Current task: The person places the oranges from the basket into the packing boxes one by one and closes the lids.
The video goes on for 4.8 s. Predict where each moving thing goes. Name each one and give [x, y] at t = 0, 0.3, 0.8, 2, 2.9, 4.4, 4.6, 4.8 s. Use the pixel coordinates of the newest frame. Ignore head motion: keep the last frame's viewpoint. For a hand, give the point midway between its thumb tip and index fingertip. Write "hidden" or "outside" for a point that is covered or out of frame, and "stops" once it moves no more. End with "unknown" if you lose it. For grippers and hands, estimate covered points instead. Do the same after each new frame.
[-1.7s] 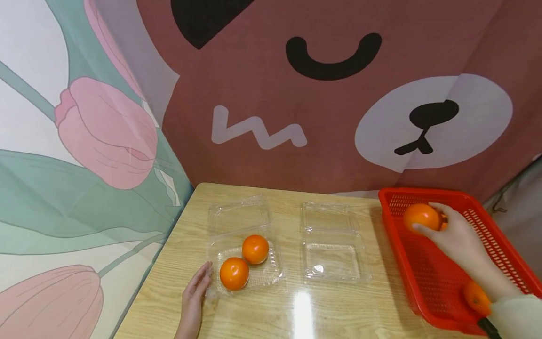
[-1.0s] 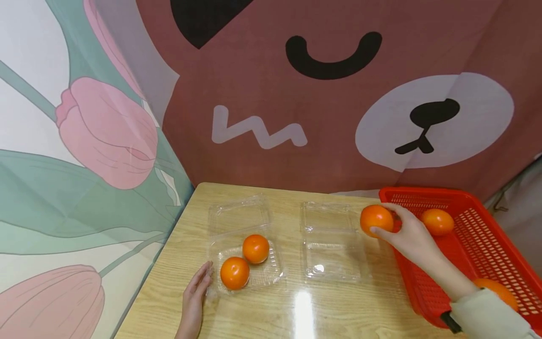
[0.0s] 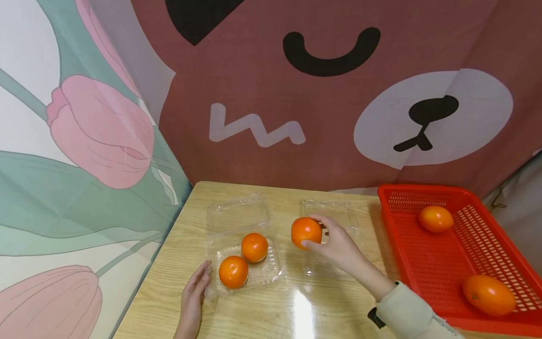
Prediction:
round orange: [307, 233] [291, 242] [276, 253] [262, 264] [261, 268] [265, 267] stops
right hand: [307, 230] [291, 240] [274, 252] [259, 264] [258, 270] [263, 215] stops

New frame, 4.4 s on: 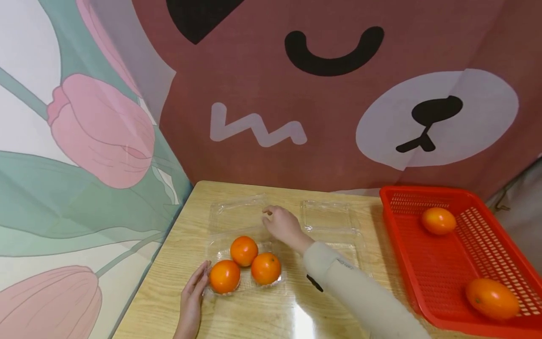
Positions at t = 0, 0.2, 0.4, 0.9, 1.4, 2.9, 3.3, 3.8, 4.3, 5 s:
clear plastic clamshell box: [244, 246] [244, 246] [244, 245] [243, 245] [242, 240] [242, 258] stops
left hand: [207, 267] [207, 267] [208, 267] [207, 267] [207, 268] [207, 274] [199, 284] [202, 286] [211, 294] [215, 295]
right hand: [263, 215] [265, 212] [267, 213] [270, 209] [273, 208] [281, 263] [283, 273] [286, 267] [286, 270] [284, 273]

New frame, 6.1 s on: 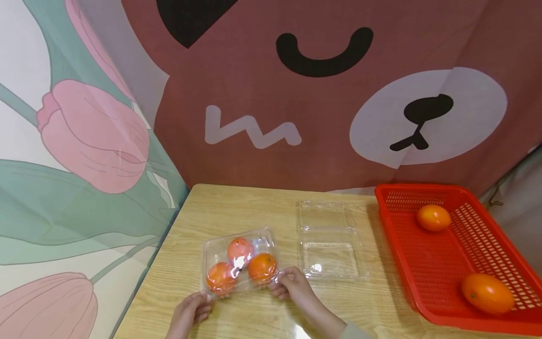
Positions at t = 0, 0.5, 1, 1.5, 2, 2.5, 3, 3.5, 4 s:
left hand: [211, 296] [236, 308] [283, 304] [302, 292] [303, 275] [306, 264] [308, 262] [308, 264] [308, 267]
right hand: [281, 277] [293, 287] [326, 296] [361, 298] [366, 300] [364, 300] [360, 299] [390, 281] [420, 269]

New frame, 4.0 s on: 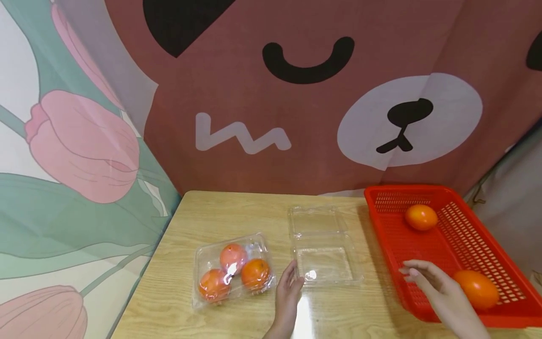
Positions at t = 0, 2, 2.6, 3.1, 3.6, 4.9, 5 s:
oval orange: [477, 289] hidden hidden [465, 286] [451, 275] [379, 250] [375, 251]

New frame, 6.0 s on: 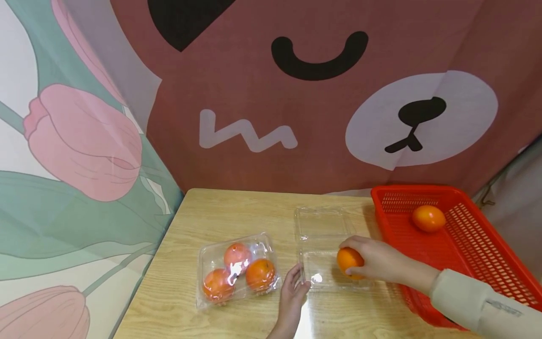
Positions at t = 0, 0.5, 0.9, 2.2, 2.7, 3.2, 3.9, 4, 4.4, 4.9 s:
right hand: [346, 262] [340, 268] [339, 269] [362, 233] [389, 218] [406, 210] [427, 205] [430, 205] [435, 205] [438, 208]

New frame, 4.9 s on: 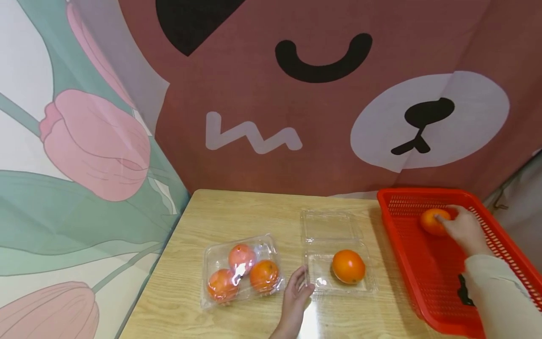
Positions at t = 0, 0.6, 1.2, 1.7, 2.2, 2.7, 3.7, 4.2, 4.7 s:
oval orange: [435, 221] [432, 221] [428, 222] [428, 224] [429, 222] [407, 226] [331, 262] [320, 270] [318, 272]
right hand: [447, 211] [440, 213] [434, 215] [430, 218] [427, 217] [404, 221] [328, 259] [318, 269] [316, 271]

